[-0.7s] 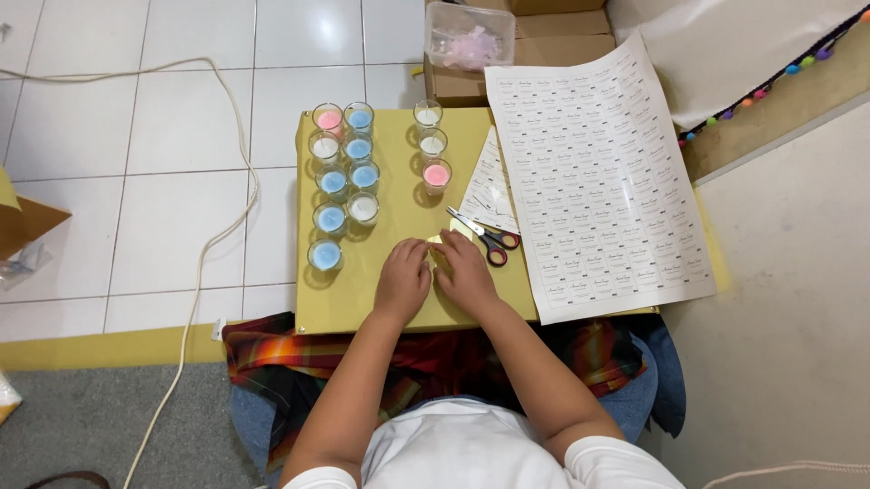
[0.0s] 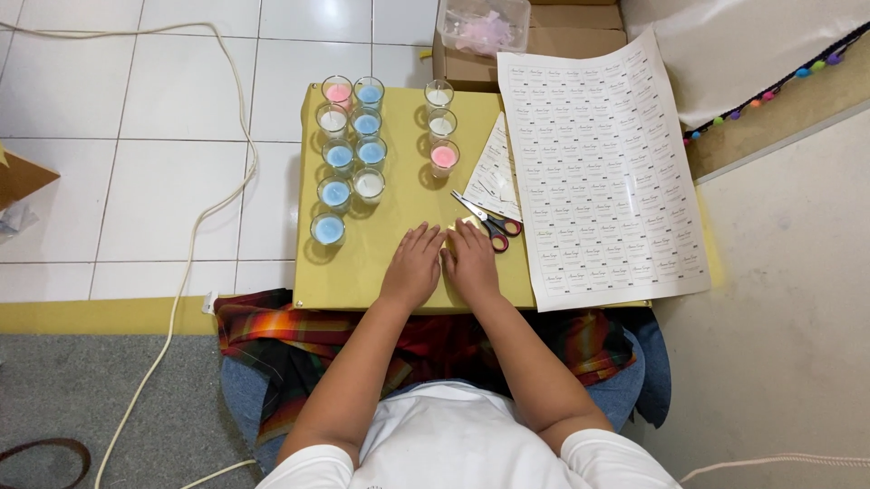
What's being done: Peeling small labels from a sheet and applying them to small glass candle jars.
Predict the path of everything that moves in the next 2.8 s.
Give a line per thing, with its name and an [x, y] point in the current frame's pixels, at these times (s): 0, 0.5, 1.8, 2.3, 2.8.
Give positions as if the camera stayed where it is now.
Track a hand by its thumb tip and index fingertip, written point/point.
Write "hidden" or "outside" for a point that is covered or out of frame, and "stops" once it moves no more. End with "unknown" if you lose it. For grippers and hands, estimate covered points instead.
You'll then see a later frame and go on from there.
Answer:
small yellow-backed label strip: [455, 234] [438, 251] [366, 247] hidden hidden
left hand: [436, 258]/[445, 235] [437, 266]/[438, 237] [347, 255]/[314, 250] [356, 238]/[304, 219] [357, 238]/[317, 221]
right hand: [443, 250]/[448, 231] [438, 261]/[446, 234] [359, 258]/[362, 225] [341, 247]/[345, 214] [345, 244]/[349, 216]

